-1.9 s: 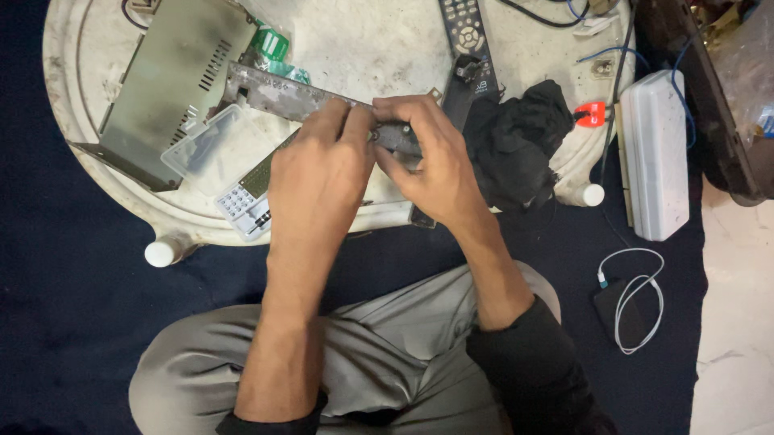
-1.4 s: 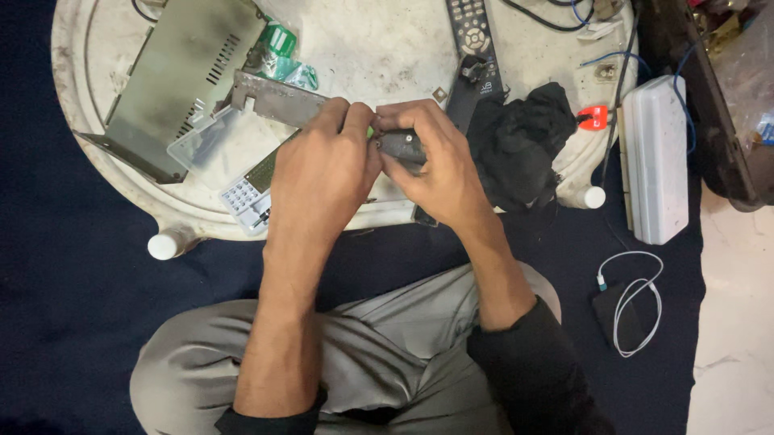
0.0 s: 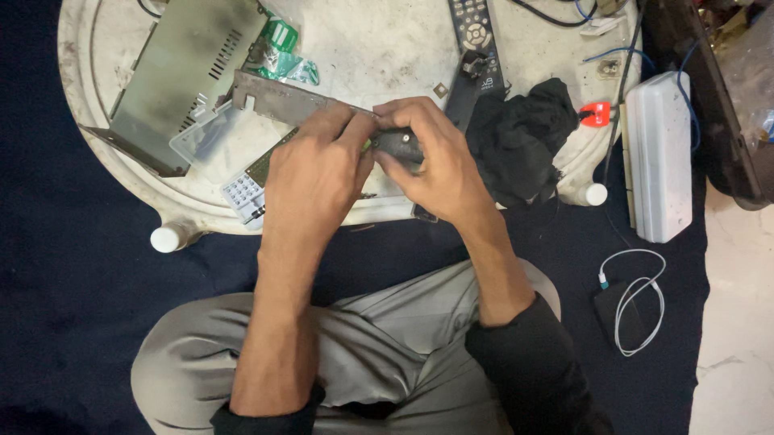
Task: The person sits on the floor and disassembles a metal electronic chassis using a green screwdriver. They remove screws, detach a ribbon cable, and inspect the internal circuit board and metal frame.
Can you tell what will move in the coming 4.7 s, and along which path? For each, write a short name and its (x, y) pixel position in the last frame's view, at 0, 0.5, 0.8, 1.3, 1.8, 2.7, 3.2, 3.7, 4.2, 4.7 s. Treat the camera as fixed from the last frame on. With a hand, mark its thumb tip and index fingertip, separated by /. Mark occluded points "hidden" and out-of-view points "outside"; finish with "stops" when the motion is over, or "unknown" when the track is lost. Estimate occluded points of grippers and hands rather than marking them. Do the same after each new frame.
metal electronics chassis: (329, 112) (327, 114) (326, 113) (336, 98) (335, 99) (330, 95) (323, 87) (323, 88) (327, 89) (330, 85)
green screwdriver: (366, 144) (356, 136) (354, 139) (364, 166) (342, 162) (316, 147) (319, 144) (325, 148) (332, 147) (330, 142)
left hand: (370, 153)/(368, 127) (370, 148)/(361, 128) (371, 147)/(362, 126) (375, 174)/(363, 158) (352, 177)/(339, 158) (344, 110)/(347, 120) (357, 120)/(359, 118) (362, 123)/(365, 115) (370, 128)/(364, 118) (366, 118)/(367, 113)
right hand: (379, 157)/(389, 125) (382, 157)/(382, 122) (382, 159)/(382, 121) (381, 131)/(389, 96) (378, 132)/(386, 94) (377, 133)/(384, 91) (381, 129)/(386, 96) (378, 129)/(383, 94) (375, 123)/(380, 99) (401, 129)/(386, 98)

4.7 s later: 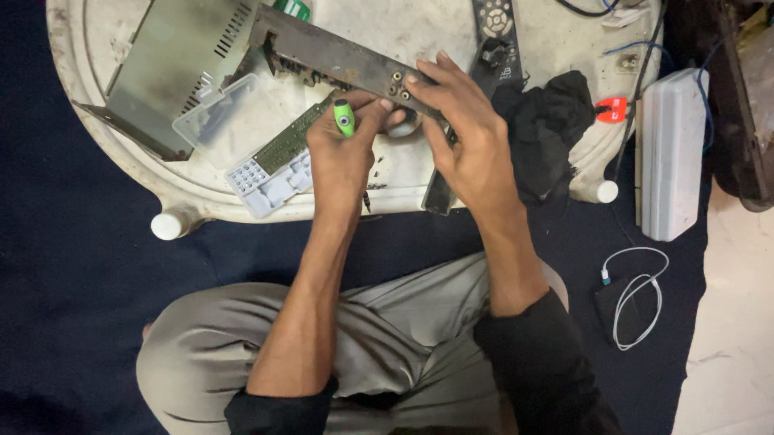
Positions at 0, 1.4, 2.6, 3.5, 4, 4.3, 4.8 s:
metal electronics chassis: (351, 65) (380, 60) (388, 64) (360, 81) (378, 65) (383, 65) (370, 59)
green screwdriver: (346, 127) (351, 121) (308, 164) (308, 160) (296, 127) (325, 114) (381, 133)
left hand: (385, 103)/(385, 97) (368, 97)/(373, 74) (189, 126)/(245, 136) (229, 114)/(253, 107) (310, 112)/(302, 99) (383, 122)/(357, 107) (443, 147)/(412, 116)
right hand: (423, 116)/(411, 83) (458, 76)/(457, 44) (506, 93)/(515, 72) (486, 99)/(497, 87) (470, 101)/(488, 79) (519, 77)/(519, 70) (531, 74)/(519, 52)

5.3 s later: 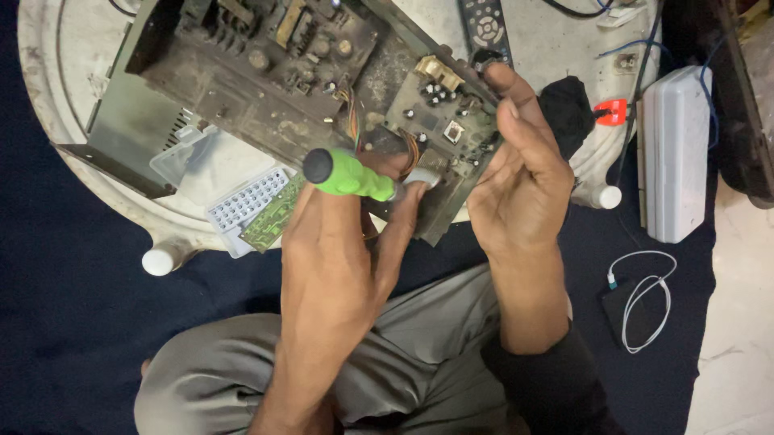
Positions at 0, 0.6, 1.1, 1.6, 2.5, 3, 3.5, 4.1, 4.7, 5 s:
metal electronics chassis: (329, 91) (341, 103) (331, 97) (336, 92) (338, 97) (340, 94) (352, 80) (374, 70) stops
green screwdriver: (363, 181) (335, 149) (444, 134) (458, 139) (442, 121) (437, 122) (419, 116) (400, 101) (390, 100) (392, 97)
left hand: (412, 197)/(385, 158) (434, 207)/(370, 160) (412, 191)/(395, 173) (411, 193)/(408, 162) (396, 176)/(393, 150) (394, 178)/(389, 148) (386, 175)/(379, 147) (378, 172)/(373, 136) (378, 167)/(372, 127) (381, 169)/(372, 128)
right hand: (512, 110)/(491, 78) (514, 102)/(488, 83) (520, 112)/(497, 87) (512, 116)/(499, 94) (481, 115)/(472, 96) (483, 119)/(478, 96) (465, 138)/(488, 95) (441, 158)/(486, 135) (425, 165)/(481, 146) (428, 164)/(488, 143)

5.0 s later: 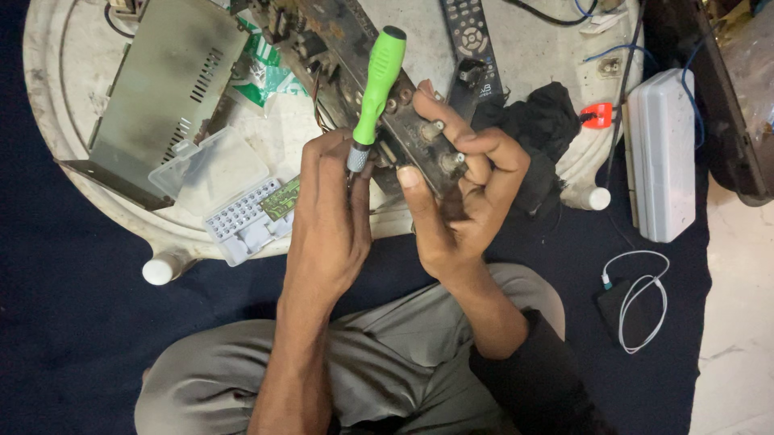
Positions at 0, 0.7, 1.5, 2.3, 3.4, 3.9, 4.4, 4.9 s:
metal electronics chassis: (357, 82) (337, 91) (314, 106) (326, 96) (347, 89) (358, 97) (360, 97) (350, 93)
green screwdriver: (373, 106) (395, 114) (404, 114) (348, 92) (344, 89) (321, 86) (306, 87) (317, 91)
left hand: (366, 173)/(354, 135) (378, 175)/(365, 143) (380, 179)/(362, 150) (345, 155)/(332, 130) (344, 151)/(339, 115) (325, 148)/(347, 125) (321, 149)/(347, 131) (330, 153)/(360, 135)
right hand: (408, 168)/(460, 145) (452, 138)/(468, 110) (465, 125)/(445, 112) (446, 145)/(460, 114) (409, 167)/(456, 141) (396, 180)/(453, 143) (395, 183)/(447, 147) (405, 171)/(456, 140)

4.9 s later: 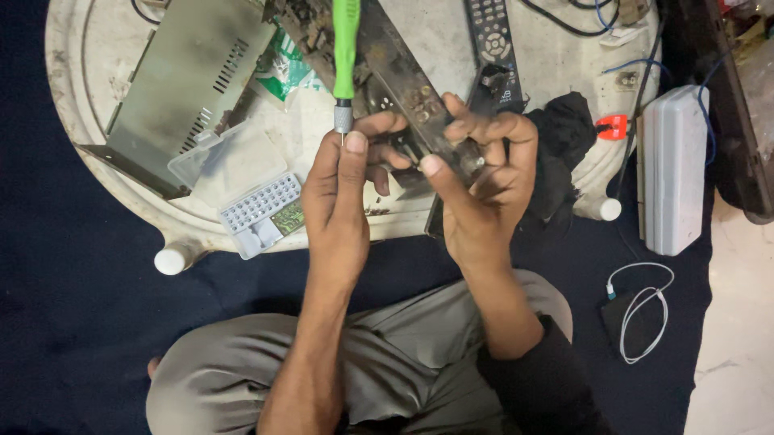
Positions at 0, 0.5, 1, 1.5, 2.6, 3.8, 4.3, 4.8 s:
metal electronics chassis: (377, 82) (361, 89) (341, 93) (405, 97) (409, 101) (413, 104) stops
green screwdriver: (345, 79) (289, 78) (245, 78) (300, 80) (263, 84) (311, 98) (235, 111) (245, 102)
left hand: (353, 141)/(383, 126) (318, 139)/(332, 118) (290, 141)/(307, 119) (326, 146)/(334, 121) (305, 152)/(334, 135) (330, 175)/(329, 131) (321, 163)/(344, 156) (324, 160)/(351, 134)
right hand: (426, 164)/(480, 135) (463, 147)/(488, 132) (431, 179)/(449, 133) (465, 125)/(449, 98) (473, 125)/(450, 120) (476, 128)/(456, 92) (481, 125)/(462, 87) (475, 131)/(453, 128)

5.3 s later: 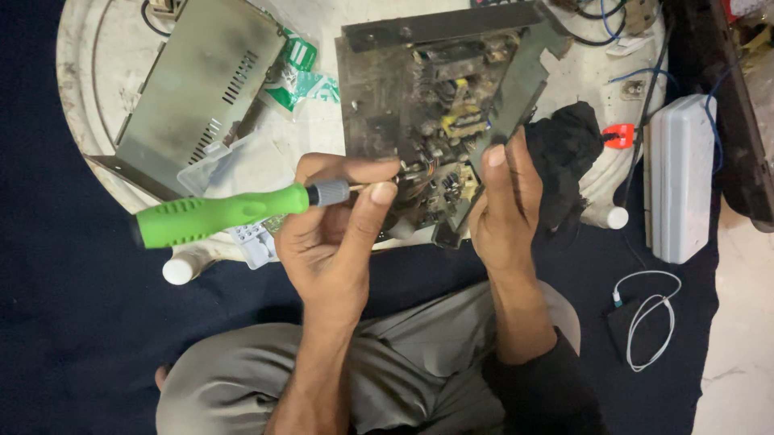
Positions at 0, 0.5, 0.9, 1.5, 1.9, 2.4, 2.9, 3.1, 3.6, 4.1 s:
metal electronics chassis: (441, 118) (458, 117) (474, 114) (424, 122) (417, 127) (452, 122) (478, 135) (476, 139) (426, 155) (404, 147)
green screwdriver: (272, 203) (307, 244) (341, 263) (284, 216) (275, 209) (272, 200) (270, 213) (266, 217) (242, 206) (246, 185)
left hand: (385, 193)/(382, 178) (407, 203)/(390, 194) (431, 213)/(417, 202) (377, 186)/(343, 171) (371, 182)/(300, 133) (380, 190)/(344, 146) (371, 190)/(356, 171) (368, 192)/(353, 177) (342, 189)/(337, 185) (322, 195)/(334, 194)
right hand: (500, 155)/(494, 115) (490, 169)/(503, 146) (509, 150)/(474, 142) (486, 162)/(480, 113) (482, 170)/(480, 126) (489, 141)/(479, 123) (481, 147)/(484, 99) (471, 147)/(456, 127) (467, 164)/(471, 115) (477, 156)/(466, 126)

